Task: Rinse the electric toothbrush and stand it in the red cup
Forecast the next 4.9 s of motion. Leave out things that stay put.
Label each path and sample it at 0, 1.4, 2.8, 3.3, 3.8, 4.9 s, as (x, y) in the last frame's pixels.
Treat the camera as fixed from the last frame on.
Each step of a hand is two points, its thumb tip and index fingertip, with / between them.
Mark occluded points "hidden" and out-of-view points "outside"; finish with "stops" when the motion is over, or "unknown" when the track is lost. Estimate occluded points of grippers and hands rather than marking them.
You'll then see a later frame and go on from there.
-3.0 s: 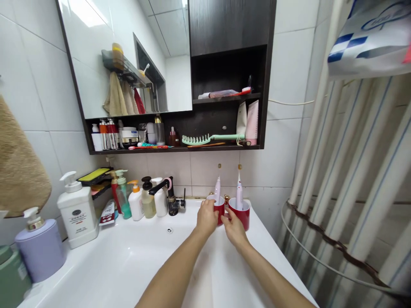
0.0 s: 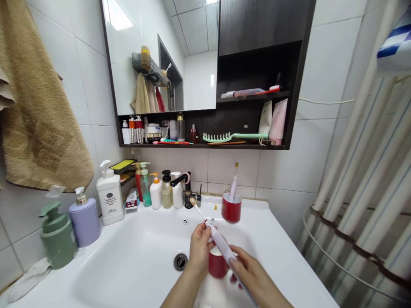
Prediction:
pink electric toothbrush with cartoon print: (226, 252) (217, 262) hidden (228, 254) (215, 270) (215, 267)
white brush head with yellow bristles: (196, 207) (193, 216) (208, 207) stops
white brush head with yellow bristles: (215, 211) (215, 211) (215, 211) (220, 208) (191, 220) (195, 219)
left hand: (210, 225)/(210, 226) (201, 225)/(201, 227) (208, 211)/(205, 210) (216, 216)/(216, 215) (196, 225)/(196, 228) (200, 224)/(199, 229)
right hand: (233, 257)/(226, 250) (218, 269)/(213, 272) unknown

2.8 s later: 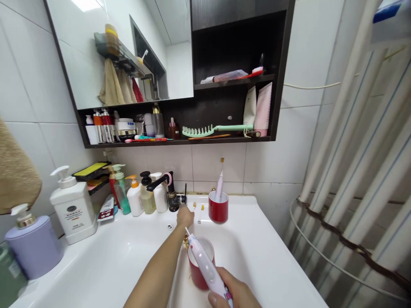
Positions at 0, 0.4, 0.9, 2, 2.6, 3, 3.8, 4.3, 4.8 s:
pink electric toothbrush with cartoon print: hidden (208, 278) (190, 304) (187, 301) (192, 296) (192, 296) (194, 295) (194, 295) (195, 299)
white brush head with yellow bristles: (202, 212) (204, 211) (169, 230) (172, 229) (173, 230) (174, 231) stops
left hand: (193, 213)/(189, 213) (200, 219)/(199, 219) (174, 236)/(174, 239) (179, 234)/(178, 240) (184, 238)/(183, 246) (186, 239)/(185, 246) (188, 240)/(187, 246) stops

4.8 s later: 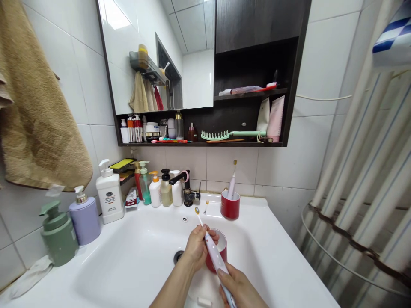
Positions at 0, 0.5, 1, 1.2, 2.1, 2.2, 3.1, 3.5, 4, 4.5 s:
small red cup with gold ornament: (230, 205) (230, 205) (230, 205) (230, 205) (230, 205) (230, 205) (229, 221) (215, 256) (211, 256) (211, 256)
large red cup with gold ornament: (218, 251) (218, 251) (218, 251) (218, 251) (237, 250) (256, 242) (254, 212) stops
pink and blue electric toothbrush: (232, 187) (232, 187) (232, 187) (232, 187) (232, 187) (232, 187) (231, 200) (219, 228) (224, 275) (213, 258)
pink electric toothbrush with cartoon print: (218, 260) (227, 258) (238, 227) (222, 216) (231, 213) (249, 206) (262, 191) (259, 194) stops
white brush head with yellow bristles: (235, 166) (235, 166) (235, 166) (235, 166) (235, 166) (235, 166) (238, 177) (229, 195) (205, 216) (194, 216)
white brush head with yellow bristles: (199, 216) (209, 209) (244, 184) (241, 182) (237, 187) (253, 179) (271, 172) stops
left hand: (209, 226)/(208, 230) (183, 243)/(183, 226) (191, 264)/(197, 254) (202, 235)/(206, 232) (236, 252)/(239, 246) (254, 240)/(256, 237) (225, 223)/(227, 222) (209, 260)/(214, 259) (210, 228)/(216, 231) (202, 224)/(204, 227)
right hand: (217, 263)/(214, 271) (222, 254)/(222, 266) (234, 227)/(229, 231) (219, 214)/(219, 216) (228, 217)/(229, 223) (246, 208)/(247, 215) (257, 194)/(261, 191) (218, 219)/(219, 223) (220, 249)/(218, 269) (210, 258)/(207, 261)

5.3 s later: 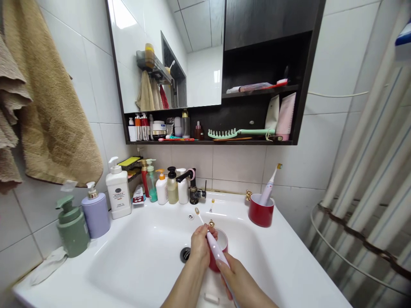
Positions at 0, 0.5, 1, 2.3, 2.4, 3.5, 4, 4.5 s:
pink and blue electric toothbrush: (220, 259) (220, 257) (219, 257) (229, 255) (230, 255) (229, 262) (231, 262) (243, 280)
white brush head with yellow bristles: (200, 216) (199, 216) (198, 216) (211, 202) stops
white brush head with yellow bristles: (213, 204) (213, 204) (213, 204) (213, 204) (217, 199) (206, 216) stops
left hand: (208, 224)/(210, 229) (207, 224)/(209, 229) (201, 222)/(203, 225) (217, 208)/(217, 208) (217, 208)/(216, 209) (216, 222)/(216, 228) (217, 224)/(218, 229) (221, 227)/(224, 228)

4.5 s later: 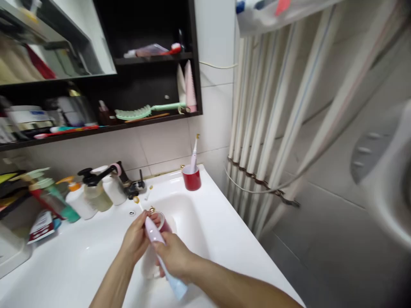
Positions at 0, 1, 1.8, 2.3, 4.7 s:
small red cup with gold ornament: (161, 227) (161, 227) (163, 233) (169, 190) (159, 184)
pink and blue electric toothbrush: (162, 255) (165, 256) (152, 210) (163, 172) (158, 167)
white brush head with yellow bristles: (139, 204) (141, 202) (153, 178) (162, 149) (157, 145)
left hand: (149, 214)/(151, 214) (150, 211)/(153, 212) (150, 238)/(155, 236) (162, 190)/(165, 187) (148, 218)/(159, 230)
right hand: (154, 243)/(150, 246) (154, 241)/(152, 247) (149, 208)/(150, 213) (165, 177)/(167, 174) (193, 172)/(194, 170)

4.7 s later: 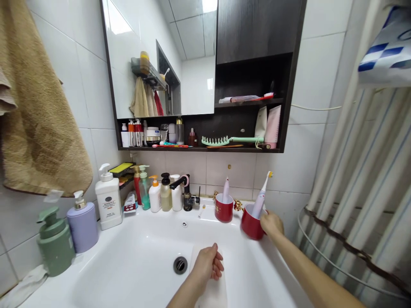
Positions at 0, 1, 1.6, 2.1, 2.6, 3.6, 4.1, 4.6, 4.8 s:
large red cup with gold ornament: (253, 223) (212, 272) stops
pink electric toothbrush with cartoon print: (259, 205) (201, 232) (218, 260) (214, 262) (212, 263) (216, 257) (217, 259) stops
white brush head with yellow bristles: (202, 210) (202, 210) (202, 210) (202, 210) (202, 210) (202, 210) (202, 210) (197, 210) (188, 216)
white brush head with yellow bristles: (268, 180) (180, 186) (194, 219) (192, 219) (191, 220) (195, 216) (211, 206) (209, 211) (209, 211)
left hand: (216, 240)/(221, 258) (196, 207)/(194, 205) (205, 227)/(207, 231) (201, 229)/(201, 232) (200, 229)/(200, 233) (198, 226)/(199, 228) (210, 211)/(207, 212) (199, 217)/(197, 218) (198, 222)/(196, 227)
right hand: (259, 209)/(259, 207) (221, 246)/(215, 243) (221, 273)/(222, 282) (216, 274)/(214, 274) (215, 274)/(212, 280) (219, 271)/(215, 275) unknown

